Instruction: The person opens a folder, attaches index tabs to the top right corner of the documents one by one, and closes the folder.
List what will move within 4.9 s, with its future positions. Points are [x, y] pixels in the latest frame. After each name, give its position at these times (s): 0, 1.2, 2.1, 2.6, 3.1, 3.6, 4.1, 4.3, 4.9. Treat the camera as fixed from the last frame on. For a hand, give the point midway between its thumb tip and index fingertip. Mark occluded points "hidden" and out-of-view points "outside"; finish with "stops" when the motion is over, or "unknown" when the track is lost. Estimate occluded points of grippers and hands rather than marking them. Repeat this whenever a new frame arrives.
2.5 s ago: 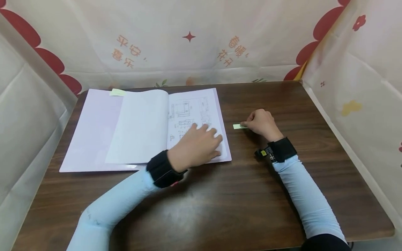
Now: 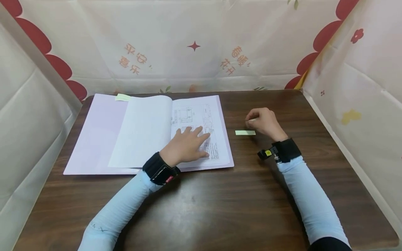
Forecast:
light green index tab: [251, 121] [217, 101] [213, 102] [213, 102] [214, 102] [215, 102] [221, 101] stops
left hand: [216, 145] [208, 152] [208, 152] [208, 152] [208, 152] [209, 152] [209, 152] [208, 152] [199, 159]
right hand: [253, 121] [222, 99] [218, 100] [221, 100] [222, 99] [219, 103] [223, 148] [223, 149] [220, 141]

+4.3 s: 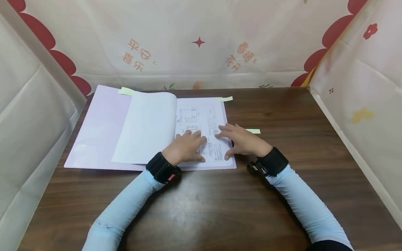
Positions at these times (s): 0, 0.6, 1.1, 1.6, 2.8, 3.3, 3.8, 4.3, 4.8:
white technical drawing sheet: [202, 130] [201, 129] [201, 126] [170, 115] [147, 128] stops
light green index tab: [225, 99] [225, 99] [225, 99] [169, 54] [129, 93] hidden hidden hidden hidden
left hand: [212, 151] [202, 158] [199, 152] [161, 155] [199, 154] [198, 153] [198, 153] [198, 153] [231, 144]
right hand: [226, 148] [224, 139] [225, 146] [221, 151] [221, 152] [257, 131] [256, 133] [255, 131] [260, 130]

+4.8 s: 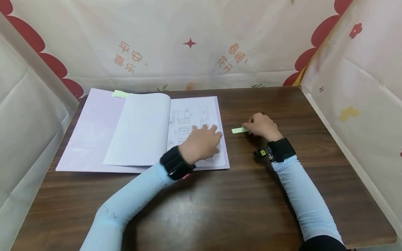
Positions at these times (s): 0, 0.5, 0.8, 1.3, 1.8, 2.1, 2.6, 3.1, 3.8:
light green index tab: hidden hidden hidden hidden [246, 129] [244, 129] [263, 121] [253, 116] [215, 102]
left hand: [225, 144] [241, 138] [244, 139] [242, 142] [242, 142] [242, 142] [243, 143] [221, 135] [208, 145]
right hand: [253, 129] [255, 128] [255, 127] [255, 127] [253, 127] [254, 128] [270, 119] [254, 117] [220, 104]

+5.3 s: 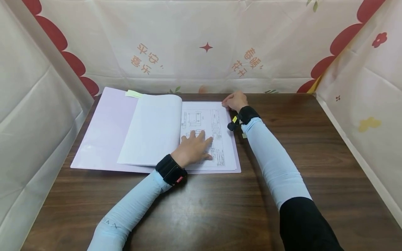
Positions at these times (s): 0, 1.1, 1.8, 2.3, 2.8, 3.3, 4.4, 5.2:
white technical drawing sheet: [206, 133] [206, 133] [206, 133] [206, 133] [206, 133] [207, 134] [158, 123] [153, 128]
light green index tab: [224, 104] [223, 104] [232, 104] [232, 104] [232, 104] [232, 104] [157, 84] [134, 94]
right hand: [230, 104] [232, 102] [233, 114] [229, 146] [229, 146] [229, 152] [183, 134] [186, 143]

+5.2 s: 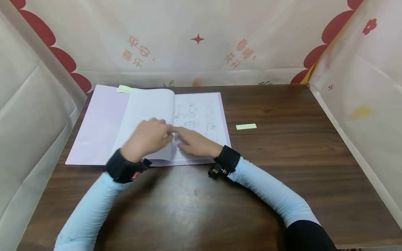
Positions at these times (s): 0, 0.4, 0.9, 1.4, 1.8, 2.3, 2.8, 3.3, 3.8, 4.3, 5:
light green index tab: hidden hidden hidden hidden hidden [252, 122] [257, 124] [273, 115] [268, 112] [238, 108] [219, 98]
left hand: [175, 134] [202, 150] [202, 151] [205, 151] [237, 145] [255, 142] [254, 142] [254, 141] [235, 135] [219, 150] [218, 153]
right hand: [181, 137] [238, 121] [250, 128] [255, 122] [255, 122] [256, 124] [265, 122] [281, 113] [271, 112] [243, 106] [223, 96]

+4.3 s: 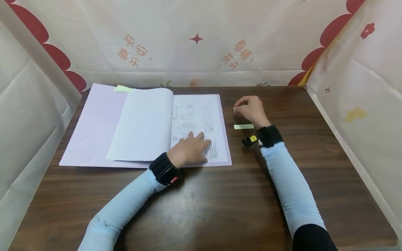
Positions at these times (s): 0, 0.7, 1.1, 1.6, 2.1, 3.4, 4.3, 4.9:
lavender document folder: [150, 128] [150, 128] [150, 128] [150, 128] [150, 128] [150, 128] [153, 126] [177, 127]
white technical drawing sheet: [143, 124] [143, 124] [143, 124] [143, 124] [143, 124] [143, 124] [145, 124] [171, 115]
light green index tab: [236, 109] [217, 99] [216, 99] hidden hidden [223, 98] stops
left hand: [216, 151] [215, 155] [215, 154] [214, 155] [214, 155] [200, 146] [83, 119] [152, 95]
right hand: [241, 108] [221, 97] [222, 98] [225, 98] [226, 97] [229, 136] stops

